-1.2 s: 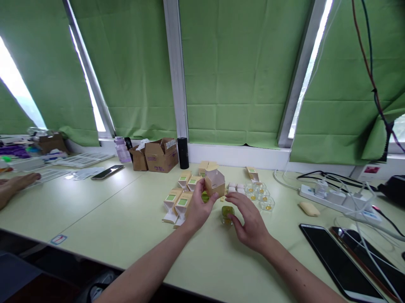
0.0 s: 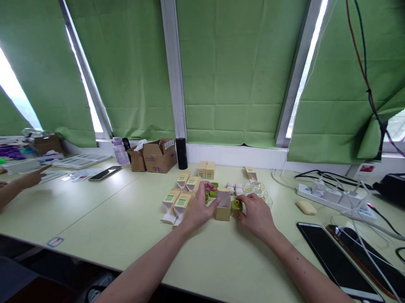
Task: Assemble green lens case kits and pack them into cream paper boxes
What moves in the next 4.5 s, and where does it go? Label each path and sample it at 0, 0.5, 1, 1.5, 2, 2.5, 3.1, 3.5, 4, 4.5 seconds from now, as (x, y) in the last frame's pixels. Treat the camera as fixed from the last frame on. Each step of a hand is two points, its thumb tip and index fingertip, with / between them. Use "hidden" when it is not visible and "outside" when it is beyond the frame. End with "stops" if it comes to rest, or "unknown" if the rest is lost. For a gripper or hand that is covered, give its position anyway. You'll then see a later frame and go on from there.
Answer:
cream paper box: (223, 207) (224, 209) (223, 211) (225, 214) stops
green lens case kit: (236, 207) (237, 207) (237, 205) (234, 193) (233, 195) (227, 205) (226, 209) (225, 211) stops
left hand: (219, 198)/(213, 189) (220, 197)/(221, 192) stops
right hand: (241, 211)/(238, 203) (242, 212)/(238, 202) (242, 209)/(239, 201) (239, 200)/(243, 187) (238, 202)/(238, 188) (233, 211)/(230, 201) (231, 206)/(226, 208) (230, 206)/(226, 209) (230, 206)/(224, 212) (231, 206)/(224, 211)

